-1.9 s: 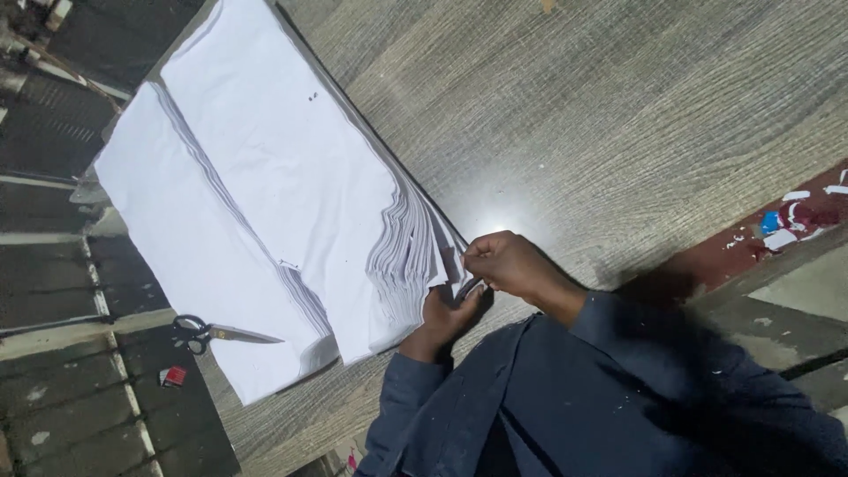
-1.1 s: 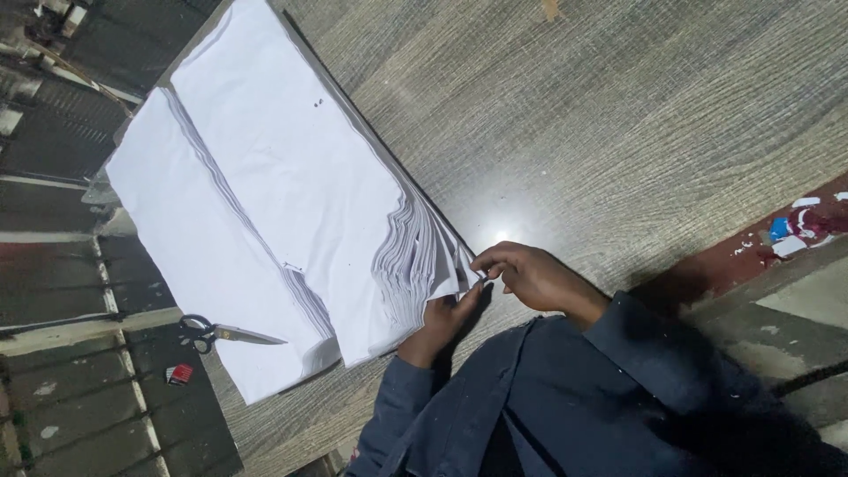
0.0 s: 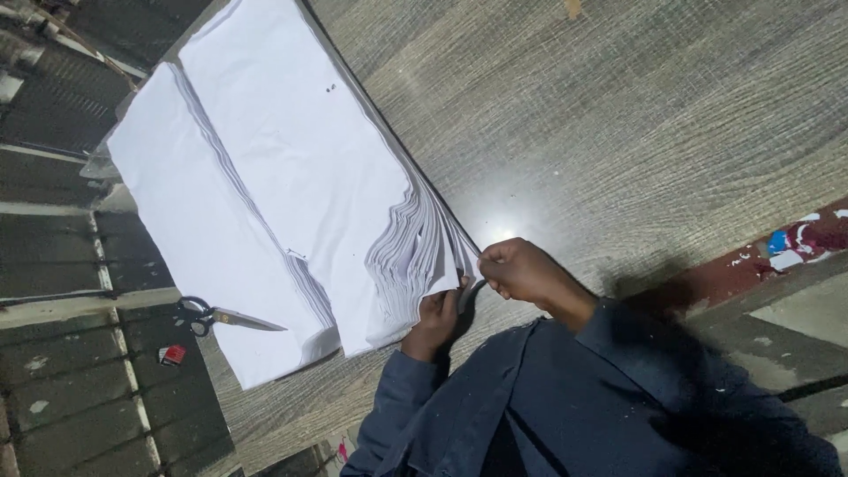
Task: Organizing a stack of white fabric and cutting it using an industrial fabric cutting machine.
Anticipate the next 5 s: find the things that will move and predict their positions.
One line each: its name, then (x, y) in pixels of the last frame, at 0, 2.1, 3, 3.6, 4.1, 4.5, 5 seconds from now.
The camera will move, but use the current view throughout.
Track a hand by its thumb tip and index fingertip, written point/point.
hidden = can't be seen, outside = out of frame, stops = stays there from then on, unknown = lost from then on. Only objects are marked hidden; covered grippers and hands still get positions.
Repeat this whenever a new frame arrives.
left hand: (460, 284)/(461, 281) (490, 289)/(471, 282) (473, 286)/(487, 272) (458, 289)/(463, 296) (453, 290)/(453, 287) (484, 287)/(469, 287) (460, 294)/(462, 294)
right hand: (476, 268)/(476, 279) (466, 269)/(461, 278) (494, 266)/(477, 266) (479, 266)/(475, 278) (477, 262)/(474, 278) (469, 273)/(465, 281) (508, 266)/(486, 269)

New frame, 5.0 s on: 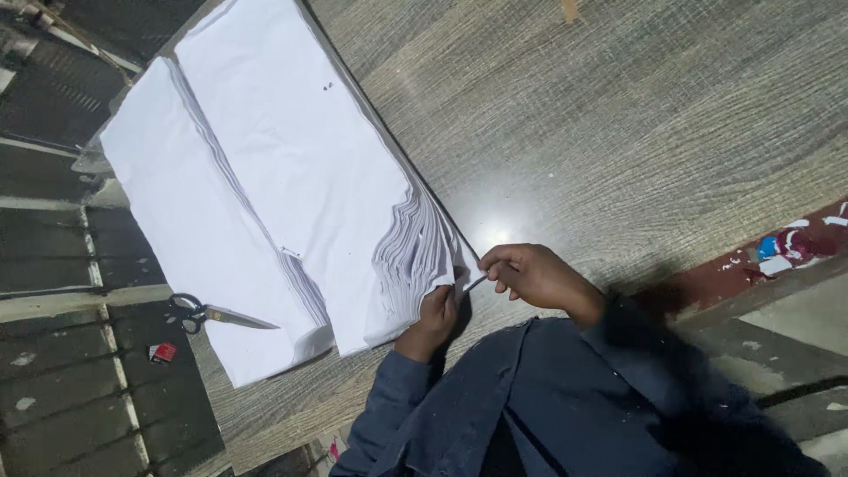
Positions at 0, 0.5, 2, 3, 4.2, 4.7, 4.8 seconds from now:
right hand: (502, 265)/(479, 267) (487, 265)/(478, 270) (499, 269)/(475, 269) (472, 268)/(474, 279) (483, 265)/(470, 270) (470, 259)/(474, 272) (468, 254)/(468, 272)

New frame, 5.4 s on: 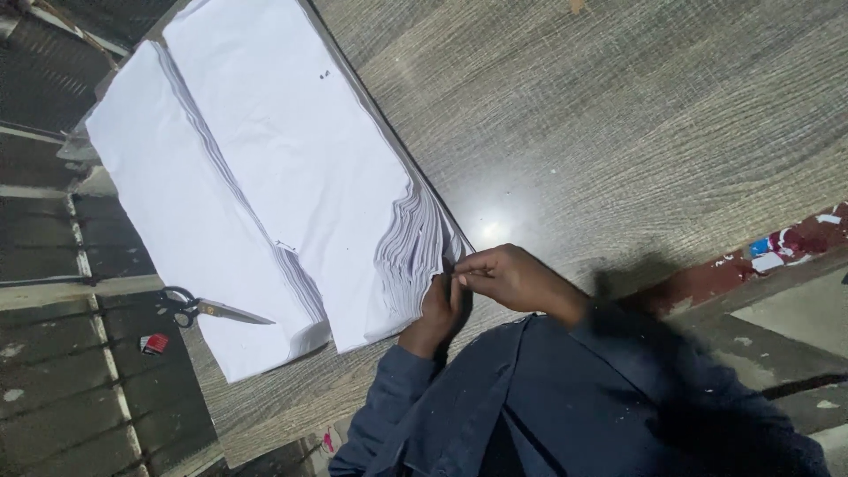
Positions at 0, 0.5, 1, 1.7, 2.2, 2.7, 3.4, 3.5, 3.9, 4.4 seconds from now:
left hand: (464, 278)/(454, 282) (464, 289)/(467, 280) (456, 288)/(459, 279) (459, 288)/(458, 287) (463, 287)/(455, 285) (479, 280)/(476, 277) (474, 283)/(463, 290) (474, 278)/(464, 286) (472, 285)/(462, 282) (454, 280)/(460, 266)
right hand: (467, 272)/(452, 275) (498, 266)/(476, 267) (473, 268)/(470, 274) (473, 263)/(470, 274) (482, 267)/(462, 262) (499, 267)/(475, 266) (478, 264)/(466, 273) (473, 265)/(462, 275) (471, 263)/(466, 275) (487, 258)/(471, 258)

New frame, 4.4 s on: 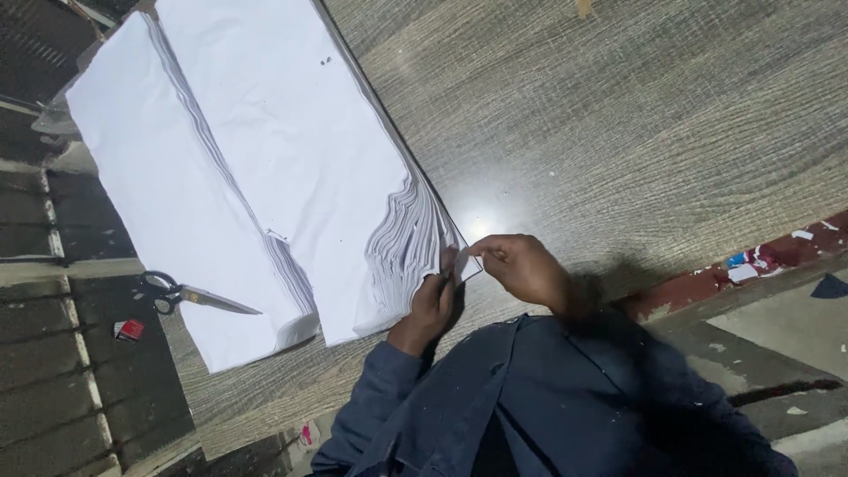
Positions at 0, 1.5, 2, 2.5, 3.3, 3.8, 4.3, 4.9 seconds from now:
left hand: (452, 277)/(459, 263) (460, 284)/(450, 286) (473, 290)/(471, 279) (470, 279)/(461, 291) (460, 276)/(458, 287) (462, 285)/(452, 292) (455, 284)/(466, 264) (460, 283)/(463, 284)
right hand: (488, 257)/(471, 256) (462, 259)/(455, 268) (500, 264)/(478, 264) (487, 270)/(477, 272) (473, 262)/(471, 276) (475, 268)/(470, 279) (496, 265)/(480, 268) (481, 261)/(473, 271)

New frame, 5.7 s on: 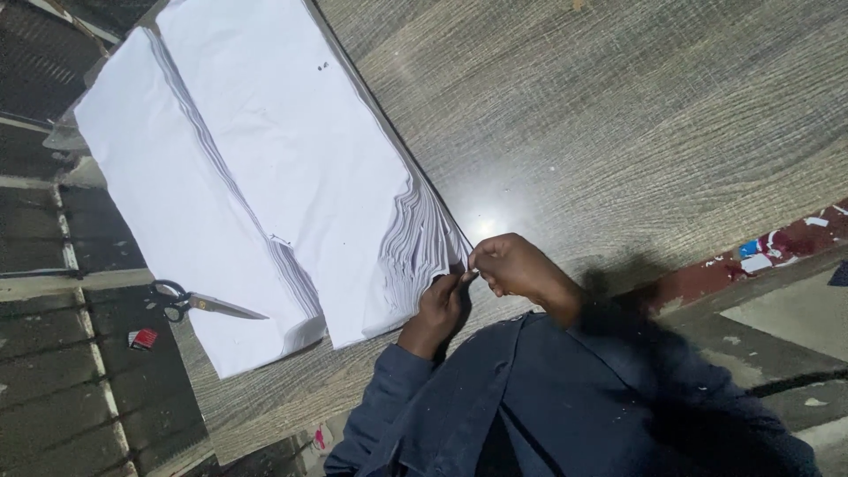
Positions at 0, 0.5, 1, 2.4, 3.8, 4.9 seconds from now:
left hand: (454, 284)/(465, 281) (455, 281)/(470, 278) (470, 277)/(465, 293) (471, 287)/(473, 273) (474, 282)/(466, 284) (463, 269)/(463, 281)
right hand: (473, 258)/(468, 268) (463, 264)/(462, 271) (469, 255)/(471, 265) (501, 271)/(476, 266) (471, 257)/(465, 263) (474, 251)/(465, 264)

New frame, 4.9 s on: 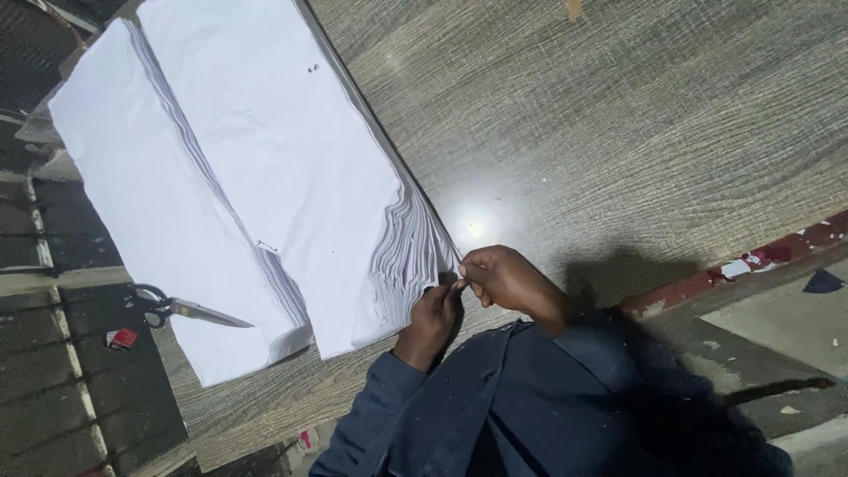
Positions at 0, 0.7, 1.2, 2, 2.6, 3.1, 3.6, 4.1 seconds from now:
wide stack of white fabric pieces: (293, 159) (301, 155) (315, 160) (312, 158) (312, 155) (317, 157) (309, 158) (306, 155)
left hand: (455, 283)/(455, 294) (461, 289)/(460, 294) (453, 288)/(451, 294) (465, 294)/(462, 290) (462, 291)/(462, 300) (478, 299)/(482, 294) (471, 290)/(470, 277) (473, 289)/(467, 278)
right hand: (468, 266)/(458, 279) (464, 262)/(462, 277) (479, 268)/(474, 280) (499, 274)/(478, 272) (474, 268)/(464, 274) (470, 275)/(462, 280) (495, 270)/(481, 272) (496, 271)/(477, 275)

